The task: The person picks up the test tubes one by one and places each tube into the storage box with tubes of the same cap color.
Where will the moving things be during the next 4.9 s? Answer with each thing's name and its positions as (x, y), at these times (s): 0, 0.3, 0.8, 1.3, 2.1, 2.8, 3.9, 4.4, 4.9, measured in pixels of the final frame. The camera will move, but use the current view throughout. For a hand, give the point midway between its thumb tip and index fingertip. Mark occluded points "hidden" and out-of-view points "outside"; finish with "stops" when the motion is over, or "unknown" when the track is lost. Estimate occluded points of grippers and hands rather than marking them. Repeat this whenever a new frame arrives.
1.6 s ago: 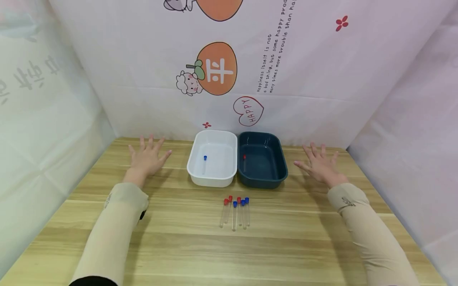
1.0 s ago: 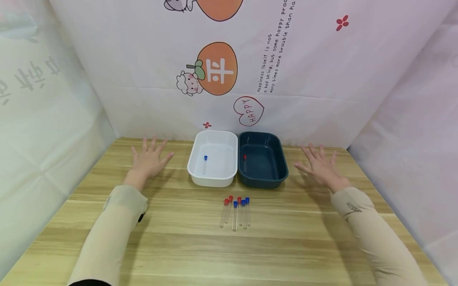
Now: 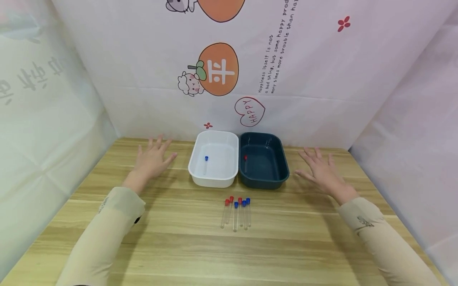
left hand: (178, 146) (182, 146) (188, 148) (194, 151) (199, 156) (202, 163) unknown
right hand: (302, 161) (298, 162) (288, 168) (278, 176) (260, 194) (253, 202) (251, 211) (252, 211) (255, 210)

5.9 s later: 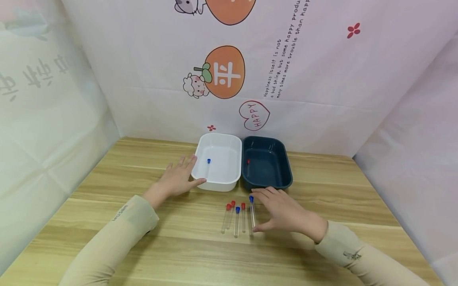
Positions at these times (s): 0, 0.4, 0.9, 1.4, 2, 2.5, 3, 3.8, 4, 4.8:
clear test tube with blue cap: (253, 212) (251, 205) (252, 183) (246, 178) (233, 172) (227, 164) (220, 162) (213, 166) stops
right hand: (256, 211) (255, 203) (255, 183) (250, 178) (238, 171) (231, 164) (225, 162) (218, 166) stops

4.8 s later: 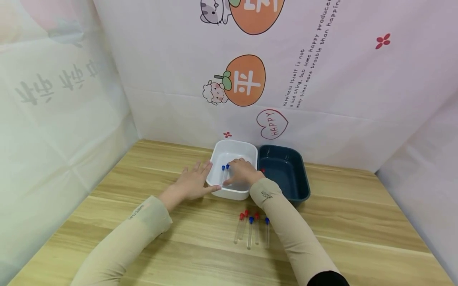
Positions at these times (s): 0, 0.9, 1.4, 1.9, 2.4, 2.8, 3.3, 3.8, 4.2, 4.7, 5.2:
right hand: (229, 174) (229, 174) (229, 174) (230, 171) (231, 169) (236, 170) (243, 173) (257, 185) (268, 198) (273, 215) (272, 228)

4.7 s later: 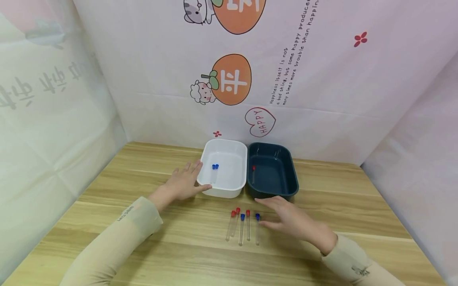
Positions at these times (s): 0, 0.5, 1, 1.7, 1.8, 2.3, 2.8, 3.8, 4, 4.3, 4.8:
clear test tube with blue cap: (258, 230) (258, 230) (257, 229) (257, 229) (257, 228) (258, 223) (260, 215) (259, 196) (257, 192) (253, 188) (245, 177)
right hand: (262, 211) (262, 224) (260, 227) (258, 226) (258, 225) (261, 222) (263, 213) (261, 195) (259, 191) (256, 187) (248, 177)

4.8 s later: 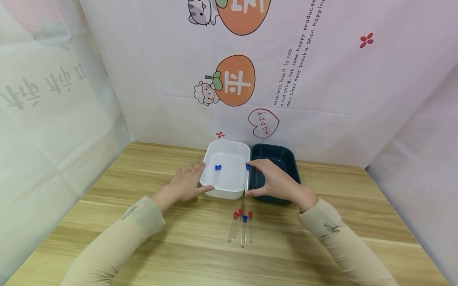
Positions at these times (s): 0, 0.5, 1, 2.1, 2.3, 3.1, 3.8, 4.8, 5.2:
clear test tube with blue cap: (248, 179) (240, 173) (237, 170) (226, 173) (225, 174) (221, 176) stops
right hand: (251, 178) (243, 172) (241, 170) (229, 173) (228, 174) (224, 177) (224, 177) (224, 174) (226, 170)

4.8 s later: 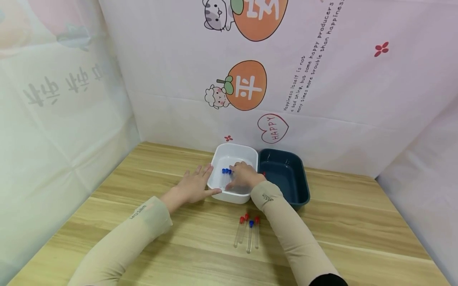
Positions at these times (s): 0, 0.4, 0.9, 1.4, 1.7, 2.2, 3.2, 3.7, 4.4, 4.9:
right hand: (231, 177) (234, 173) (237, 167) (240, 165) (243, 170) (254, 186) (266, 224) (266, 228) (265, 231) (263, 232)

